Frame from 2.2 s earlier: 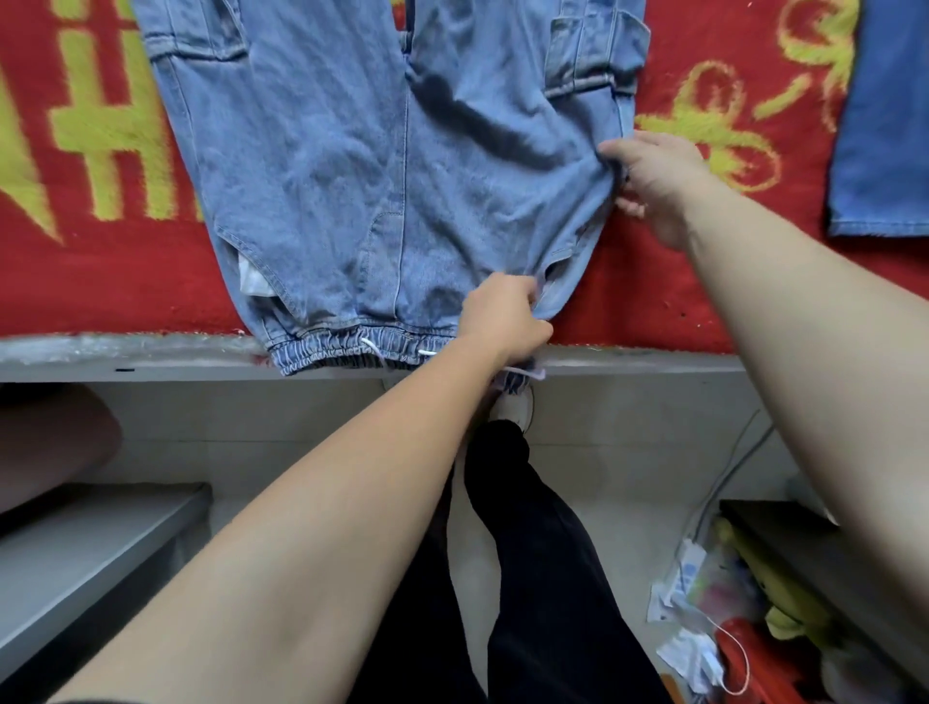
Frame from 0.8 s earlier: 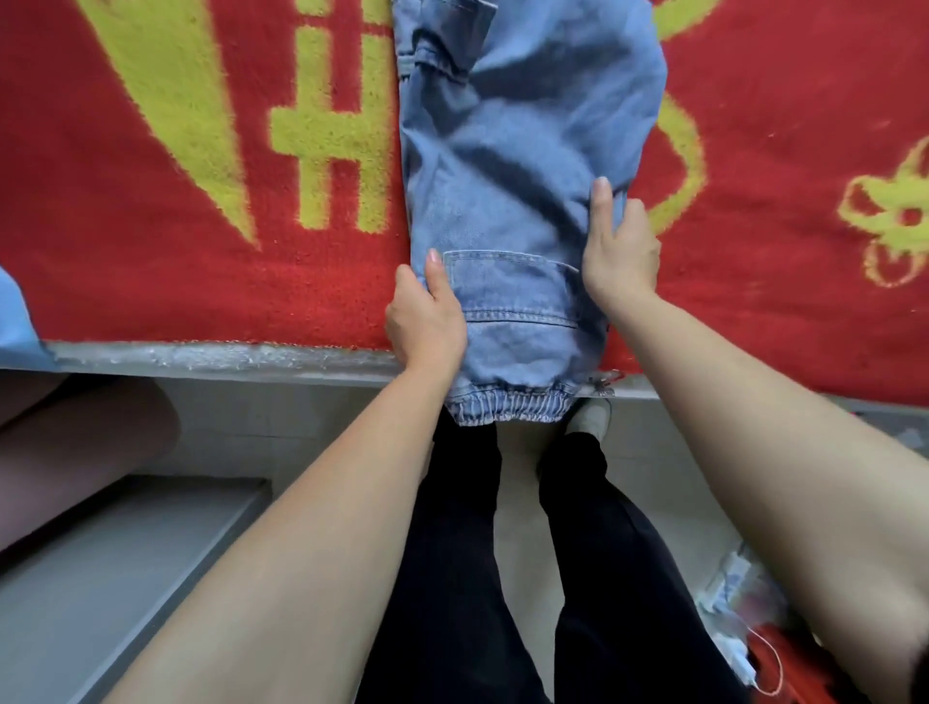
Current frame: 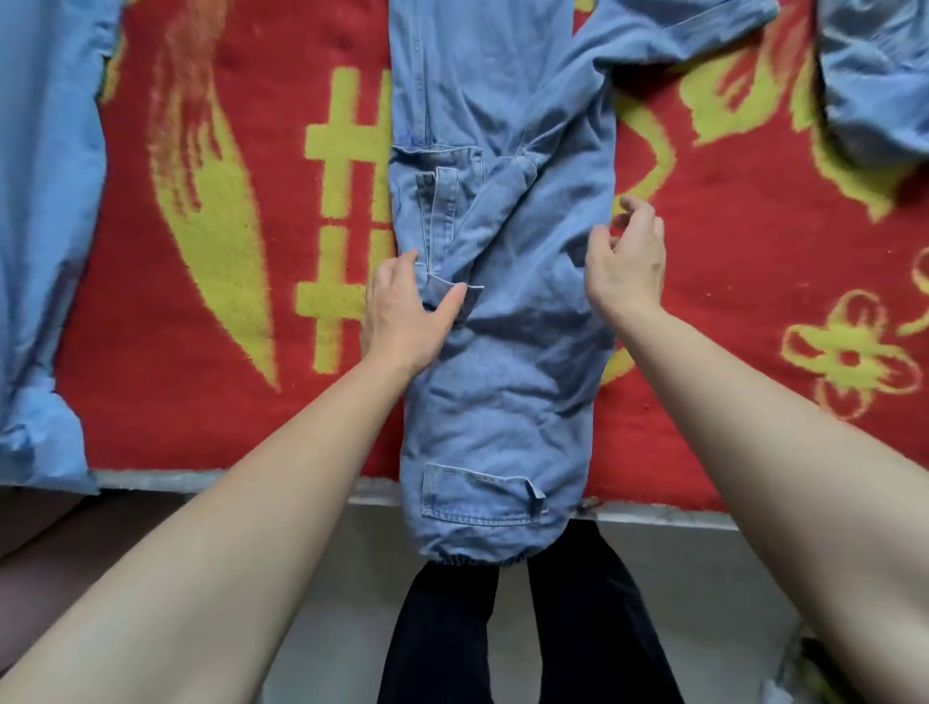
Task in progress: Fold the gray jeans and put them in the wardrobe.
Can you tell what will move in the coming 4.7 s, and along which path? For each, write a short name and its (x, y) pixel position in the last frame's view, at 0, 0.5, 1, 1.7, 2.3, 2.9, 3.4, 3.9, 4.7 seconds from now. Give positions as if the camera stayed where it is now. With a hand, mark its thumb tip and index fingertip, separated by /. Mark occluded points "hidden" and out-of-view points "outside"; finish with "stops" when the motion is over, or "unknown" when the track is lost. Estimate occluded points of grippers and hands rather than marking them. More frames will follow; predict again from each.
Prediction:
gray-blue cargo jeans with elastic waistband: (501, 247) (514, 188) (515, 175) (492, 187) (490, 118) (497, 125) (494, 142) (492, 139) hidden
left hand: (459, 286)/(414, 254) (482, 208)/(464, 197) (467, 108)/(453, 134) (430, 78)/(385, 38) (440, 32)/outside (437, 28)/outside (438, 35)/outside outside unknown
right hand: (605, 228)/(623, 204) (632, 31)/(610, 59) outside (497, 45)/(507, 12) outside outside outside outside unknown

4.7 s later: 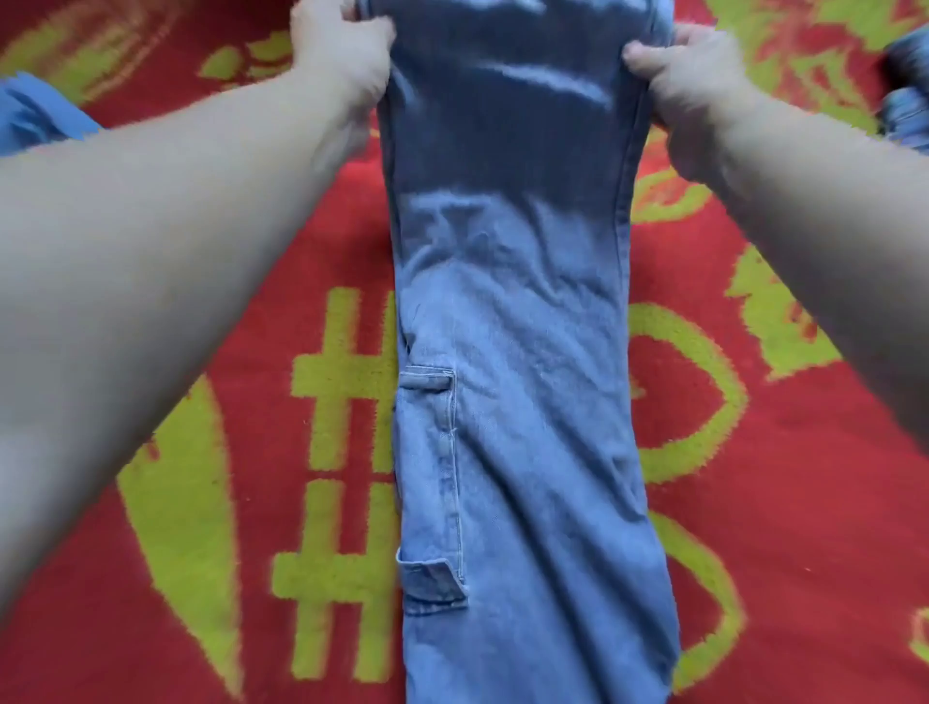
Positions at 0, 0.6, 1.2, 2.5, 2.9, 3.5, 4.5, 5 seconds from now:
gray-blue cargo jeans with elastic waistband: hidden hidden (528, 548) (519, 498) (538, 474) (548, 608) (533, 559) (529, 574)

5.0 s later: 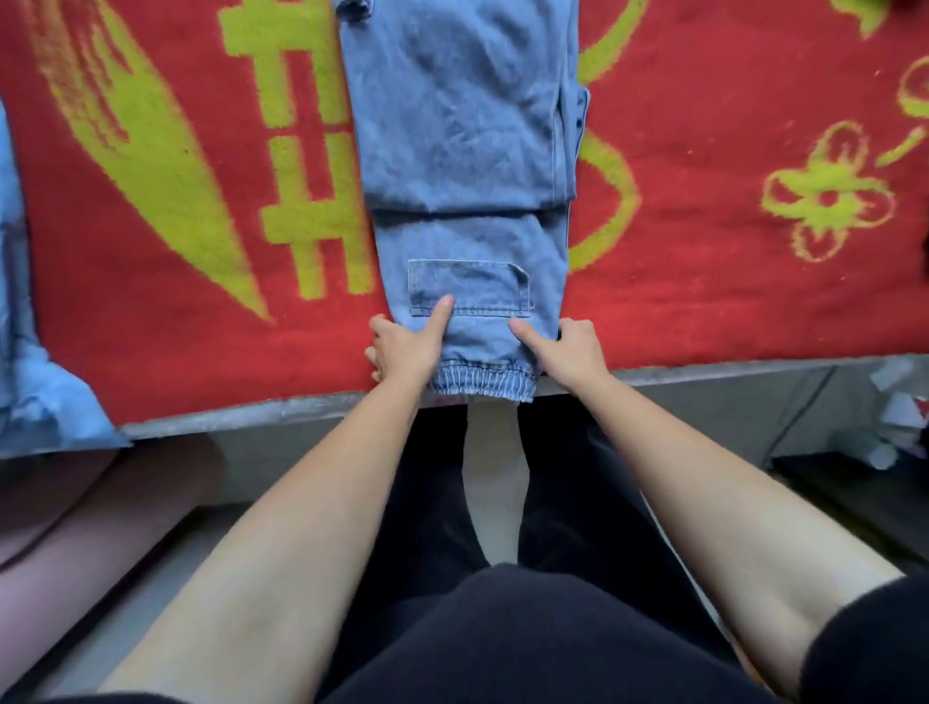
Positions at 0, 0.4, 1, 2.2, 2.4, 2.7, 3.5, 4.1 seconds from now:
gray-blue cargo jeans with elastic waistband: (467, 189) (464, 174) (462, 97) (462, 65) (462, 78) (460, 69) hidden hidden
left hand: (449, 301)/(381, 317) (433, 290)/(379, 296) (415, 139)/(362, 112) (455, 183)/(446, 94) (431, 202)/(453, 106) (429, 148)/(452, 102) unknown
right hand: (512, 323)/(543, 335) (531, 286)/(528, 308) (526, 122)/(559, 92) (512, 202)/(530, 94) (515, 189)/(508, 95) (518, 142)/(499, 91) unknown

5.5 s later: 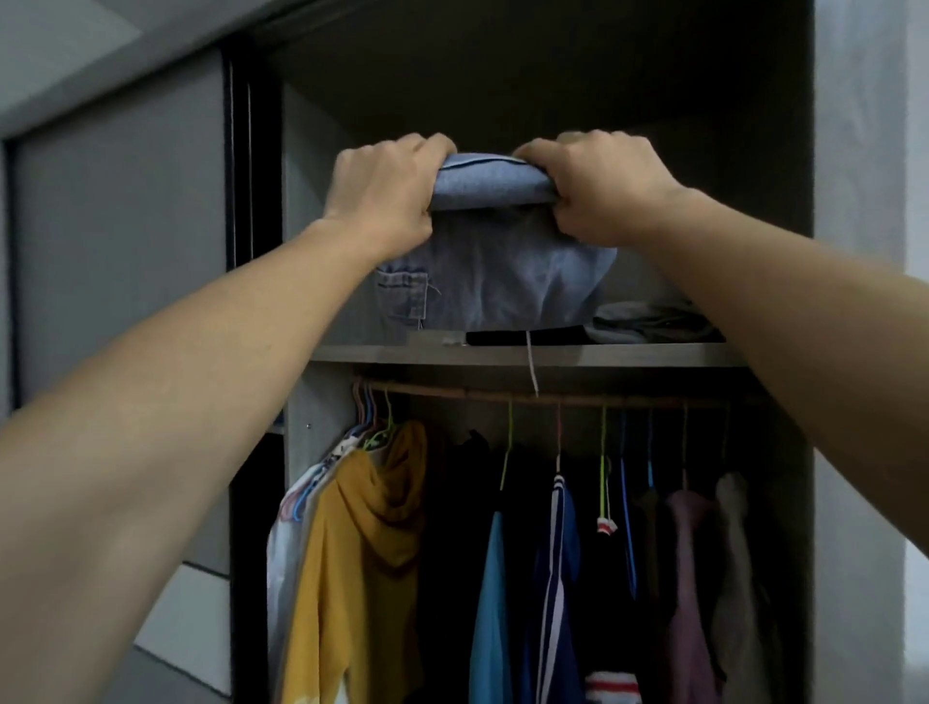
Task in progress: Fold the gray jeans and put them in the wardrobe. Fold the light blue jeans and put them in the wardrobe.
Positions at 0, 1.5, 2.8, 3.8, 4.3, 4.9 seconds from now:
gray-blue cargo jeans with elastic waistband: (493, 240) (416, 326) hidden hidden hidden hidden
left hand: (424, 203)/(444, 152) (376, 341)/(403, 327) outside/(866, 416) unknown
right hand: (544, 197)/(516, 155) (447, 341)/(436, 330) unknown

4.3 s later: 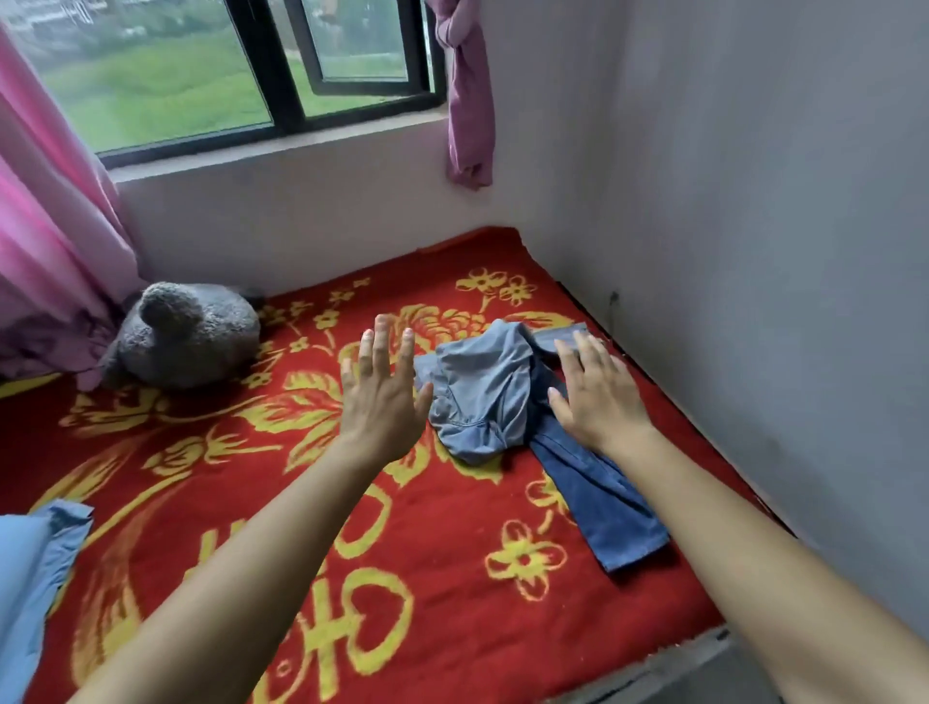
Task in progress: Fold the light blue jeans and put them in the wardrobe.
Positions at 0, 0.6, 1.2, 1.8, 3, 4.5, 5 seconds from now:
light blue ripped jeans: (486, 385) (486, 385) (483, 403) (498, 465) (470, 497) (372, 364) (287, 222)
left hand: (432, 381)/(405, 330) (457, 493)/(443, 463) (422, 484)/(432, 492) (414, 486)/(414, 489) (367, 539)/(373, 514) (198, 359)/(194, 338) outside
right hand: (550, 387)/(563, 338) (514, 487)/(514, 455) (475, 480)/(473, 478) (453, 476)/(446, 447) (472, 530)/(463, 499) (413, 274)/(405, 258) outside

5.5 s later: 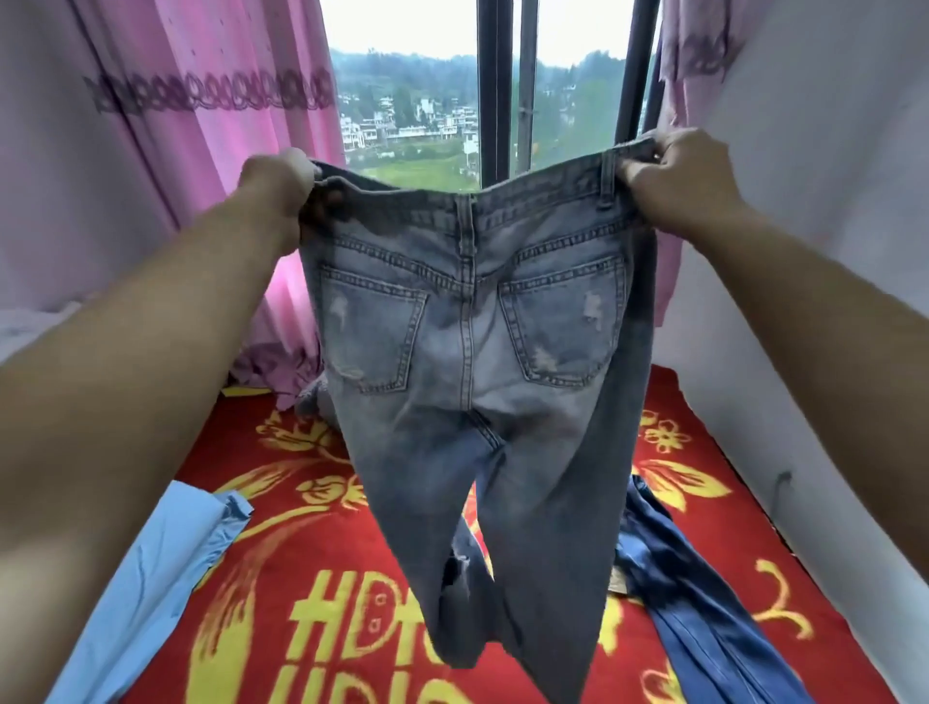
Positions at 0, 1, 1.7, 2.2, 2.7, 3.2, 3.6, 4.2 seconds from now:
light blue ripped jeans: (479, 406) (423, 395) (436, 665) outside outside outside outside outside
left hand: (310, 184)/(339, 186) (305, 333)/(298, 346) outside outside outside outside outside outside
right hand: (622, 161)/(623, 169) (549, 331)/(552, 330) outside outside outside outside outside outside

